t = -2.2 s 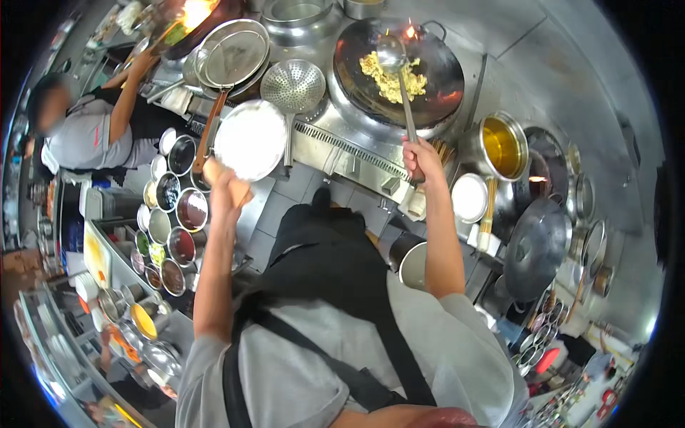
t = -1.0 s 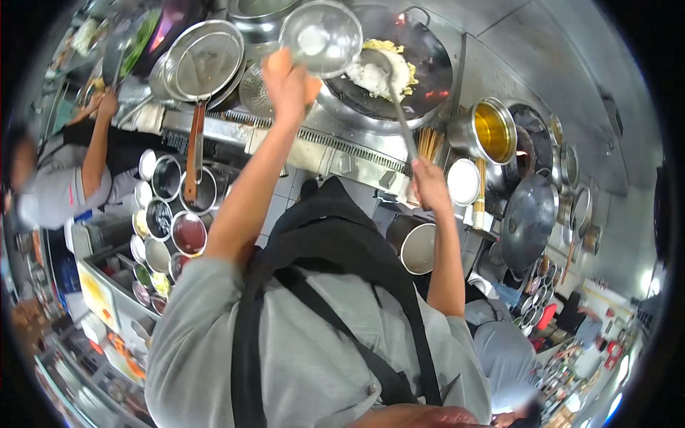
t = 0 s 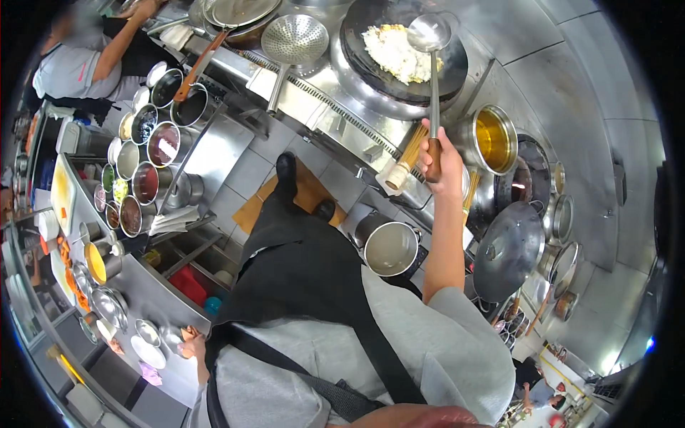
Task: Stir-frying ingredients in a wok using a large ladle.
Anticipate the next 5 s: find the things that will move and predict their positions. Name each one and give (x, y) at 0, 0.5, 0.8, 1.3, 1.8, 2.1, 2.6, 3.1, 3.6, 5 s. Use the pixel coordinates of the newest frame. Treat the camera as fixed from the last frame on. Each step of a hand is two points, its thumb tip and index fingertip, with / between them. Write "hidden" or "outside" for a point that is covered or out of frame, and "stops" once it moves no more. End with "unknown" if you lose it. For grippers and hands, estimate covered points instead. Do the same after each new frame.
long steel ladle with wooden grip: (435, 91) (448, 35) (405, 13) (444, 44) (430, 28) (425, 37) (420, 9) outside outside (442, 106)
orange cloth: (189, 337) (228, 159) (335, 82) (357, 77) (352, 76) (356, 87) (340, 88) (334, 105) (358, 82) (356, 84)
left hand: (186, 327)/(193, 323) (234, 145)/(237, 148) (339, 60)/(345, 78) (364, 63)/(363, 74) (360, 67)/(360, 70) (358, 80)/(360, 85) (344, 86)/(344, 90) (339, 96)/(341, 103) (366, 72)/(366, 74) (363, 74)/(364, 77)
right hand: (441, 131)/(426, 124) (515, 5)/(513, 17) (481, 5)/(463, 13) (532, 53)/(519, 67) (475, 22)/(458, 32) (509, 39)/(487, 45) outside/(462, 1) outside unknown

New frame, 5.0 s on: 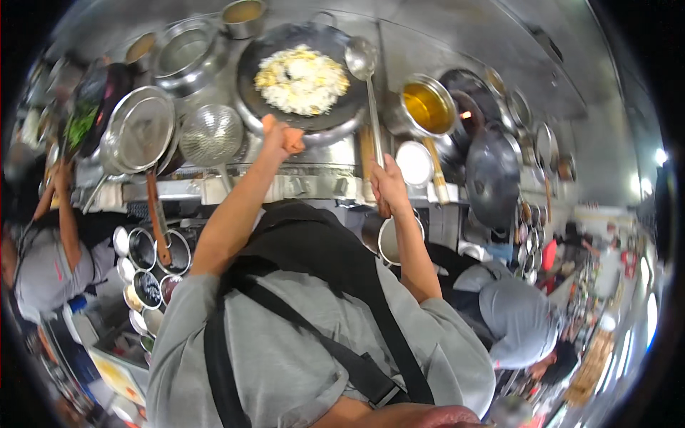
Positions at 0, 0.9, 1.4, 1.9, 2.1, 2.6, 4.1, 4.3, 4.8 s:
black wok: (303, 77) (307, 77) (304, 77) (305, 76) (305, 76) (303, 76) (310, 77) (306, 75) (318, 76)
long steel ladle with wooden grip: (374, 118) (444, 153) (439, 146) (315, 81) (342, 69) (364, 106) (355, 95) (332, 103) (305, 121)
orange cloth: (287, 136) (285, 136) (285, 137) (270, 168) (264, 167) (283, 138) (285, 138) (277, 142) (278, 141)
left hand: (287, 123)/(289, 125) (286, 125)/(289, 127) (287, 124)/(292, 127) (273, 153)/(277, 158) (265, 151)/(271, 156) (283, 118)/(289, 126) (288, 122)/(291, 128) (275, 123)/(284, 132) (277, 124)/(284, 130)
right hand: (374, 164)/(371, 160) (433, 182)/(429, 178) (432, 189)/(426, 182) (324, 107)/(320, 109) (341, 95)/(341, 96) (373, 160)/(371, 158) (356, 129)/(363, 124) (334, 137)/(341, 132) (346, 221)/(347, 215)

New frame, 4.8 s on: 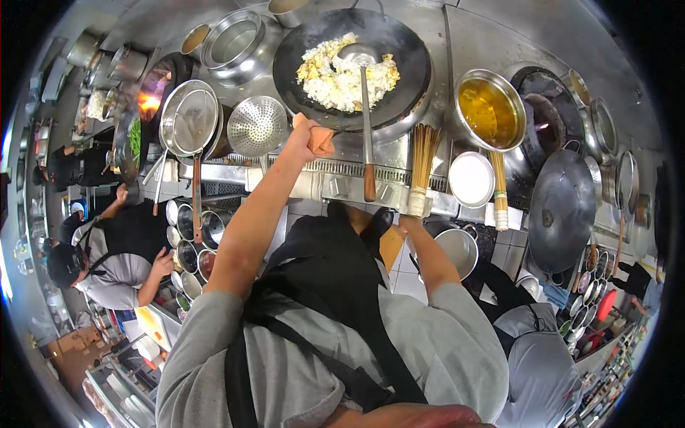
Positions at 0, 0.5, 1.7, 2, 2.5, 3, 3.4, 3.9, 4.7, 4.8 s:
black wok: (351, 71) (344, 90) (340, 86) (344, 71) (335, 72) (309, 95) (308, 109) (313, 94) (310, 81) (310, 81)
long steel ladle with wooden grip: (366, 112) (312, 142) (306, 137) (358, 98) (356, 114) (381, 151) (387, 143) (383, 126) (321, 67) (317, 50)
orange cloth: (317, 137) (290, 175) (293, 172) (321, 135) (335, 132) (325, 150) (317, 186) (325, 163) (313, 160) (308, 159)
left hand: (317, 120)/(324, 126) (291, 163)/(296, 166) (293, 158)/(298, 162) (320, 124)/(323, 125) (334, 117)/(335, 124) (326, 136)/(332, 140) (316, 170)/(324, 169) (327, 152)/(331, 151) (311, 142)/(319, 148) (304, 139)/(315, 146)
right hand: (398, 223)/(402, 216) (398, 209)/(399, 206) (383, 223)/(384, 214) (348, 153)/(357, 144) (382, 168)/(391, 158) (426, 210)/(431, 186) (435, 219)/(439, 198) (431, 201)/(428, 183) outside/(372, 16) outside/(391, 6)

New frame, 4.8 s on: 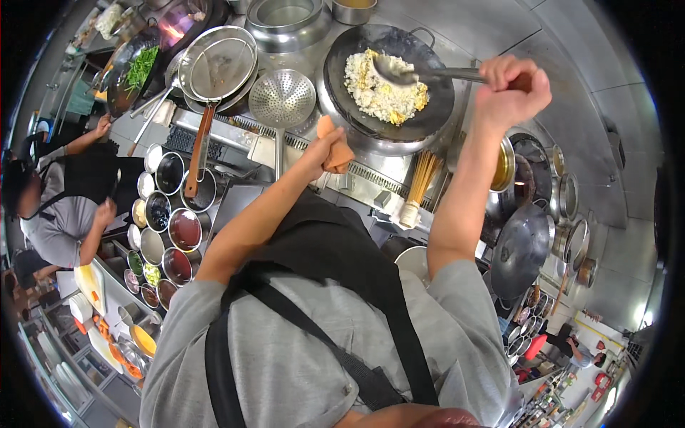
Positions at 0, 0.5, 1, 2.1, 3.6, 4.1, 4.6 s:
black wok: (390, 82) (393, 86) (385, 84) (385, 86) (386, 84) (378, 102) (384, 100)
long steel ladle with wooden grip: (444, 73) (420, 102) (413, 106) (443, 85) (423, 117) (409, 106) (430, 59)
orange cloth: (336, 148) (362, 131) (352, 130) (357, 141) (365, 121) (333, 170) (335, 171)
left hand: (340, 128)/(345, 138) (370, 119)/(374, 128) (356, 120)/(357, 123) (363, 133)/(365, 136) (367, 114)/(358, 111) (339, 160)/(344, 165) (340, 162)/(343, 164)
right hand: (538, 74)/(511, 82) (486, 123)/(469, 125) (474, 91)/(459, 103) (564, 54)/(542, 68) (504, 96)/(488, 107) (443, 121)/(435, 126) (510, 16)/(496, 38)

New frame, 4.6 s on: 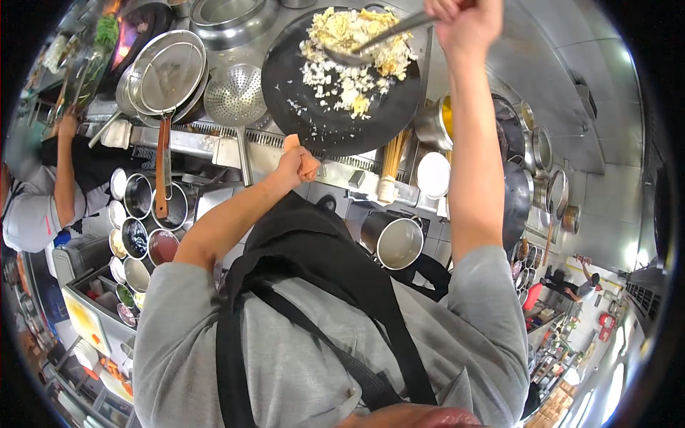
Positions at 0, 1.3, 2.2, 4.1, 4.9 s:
black wok: (342, 79) (345, 65) stops
long steel ladle with wooden grip: (391, 31) (356, 53) (393, 83) (464, 22) (416, 84)
orange cloth: (303, 159) (315, 110) (314, 112) stops
left hand: (306, 149)/(310, 150) (321, 96)/(323, 103) (318, 99)/(318, 104) stops
right hand: outside/(462, 3) (386, 49)/(379, 55) (443, 73)/(438, 81) unknown

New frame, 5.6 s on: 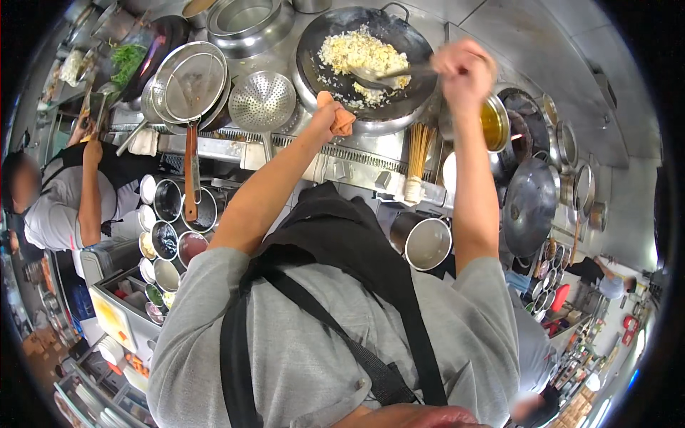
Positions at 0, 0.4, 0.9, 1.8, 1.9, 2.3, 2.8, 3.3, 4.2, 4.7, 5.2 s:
long steel ladle with wooden grip: (402, 72) (356, 85) (435, 90) (413, 56) (440, 44) (396, 59) (443, 73) (388, 55) (392, 58) (425, 51) (419, 54)
orange cloth: (337, 117) (342, 119) (341, 128) (340, 136) (344, 121) (342, 118) (342, 118) (342, 117) (346, 131) (344, 123) (336, 137)
left hand: (341, 104)/(343, 108) (330, 94)/(346, 96) (341, 109)/(351, 118) (342, 125)/(344, 133) (346, 112)/(350, 114) (342, 98)/(349, 107) (347, 109)/(350, 111) (347, 108)/(350, 112) (347, 114)/(350, 129) (346, 113)/(350, 116) (342, 117)/(349, 128)
right hand: (464, 56)/(458, 61) (370, 92)/(363, 94) (496, 53)/(478, 70) outside/(487, 16) unknown

